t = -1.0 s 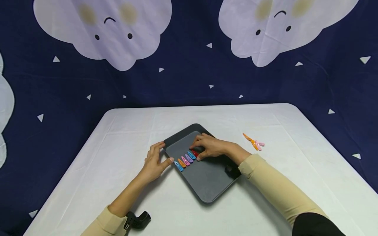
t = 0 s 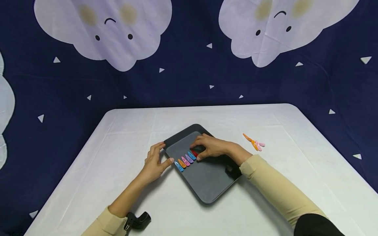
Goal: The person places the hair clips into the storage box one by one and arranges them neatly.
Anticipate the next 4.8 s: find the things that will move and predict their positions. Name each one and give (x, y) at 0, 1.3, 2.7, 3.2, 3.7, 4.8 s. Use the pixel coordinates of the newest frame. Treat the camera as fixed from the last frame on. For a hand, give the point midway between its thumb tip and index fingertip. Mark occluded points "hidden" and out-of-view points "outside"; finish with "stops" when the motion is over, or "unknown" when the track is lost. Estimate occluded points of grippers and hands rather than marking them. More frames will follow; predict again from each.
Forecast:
right hand: (194, 154) (226, 129) (259, 142) stops

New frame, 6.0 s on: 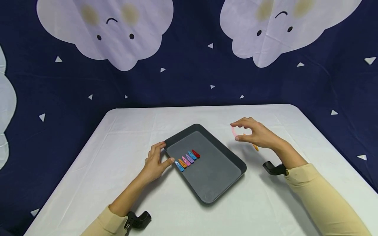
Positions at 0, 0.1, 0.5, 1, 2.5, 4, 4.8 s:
light pink hair clip: (234, 132) (230, 131) (219, 131) (207, 136) (200, 151) stops
right hand: (234, 132) (230, 131) (218, 131) (206, 136) (199, 151) (198, 150) (205, 137)

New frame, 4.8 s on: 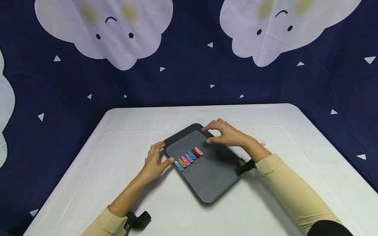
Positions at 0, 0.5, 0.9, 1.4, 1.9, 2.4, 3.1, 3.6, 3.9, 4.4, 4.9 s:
right hand: (205, 136) (224, 129) (237, 133) (254, 140) (260, 145) (254, 147) (257, 145) (254, 149) (252, 150) (252, 148) (249, 147)

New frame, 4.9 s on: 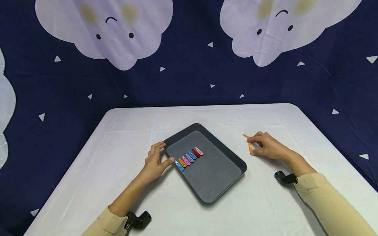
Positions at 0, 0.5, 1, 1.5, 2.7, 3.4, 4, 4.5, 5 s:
orange hair clip: (250, 147) (250, 147) (249, 145) (239, 138) (204, 137) (202, 144) (202, 146) (202, 149) (202, 150)
right hand: (250, 147) (250, 147) (248, 145) (239, 138) (203, 138) (201, 143) (201, 146) (201, 149) (200, 150)

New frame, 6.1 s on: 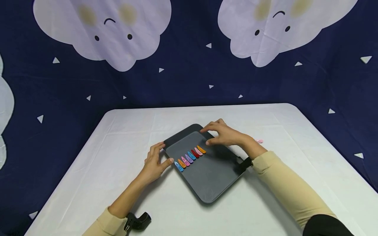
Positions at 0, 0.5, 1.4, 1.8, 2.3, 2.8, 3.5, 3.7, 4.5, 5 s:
orange hair clip: (247, 137) (247, 137) (247, 137) (247, 137) (247, 137) (247, 137) (246, 136) (246, 136) (243, 134) (233, 131)
right hand: (204, 138) (221, 128) (250, 130) (253, 132) (254, 134) (250, 136) (248, 136) (247, 136) (243, 133) (232, 131)

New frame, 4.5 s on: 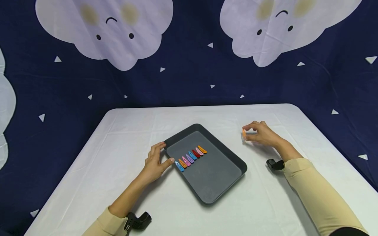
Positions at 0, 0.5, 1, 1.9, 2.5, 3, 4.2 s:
orange hair clip: (245, 134) (234, 131) (220, 135) (207, 137) (206, 143) (207, 145) (207, 147)
right hand: (244, 133) (234, 131) (220, 135) (206, 137) (205, 143) (206, 147) (208, 149)

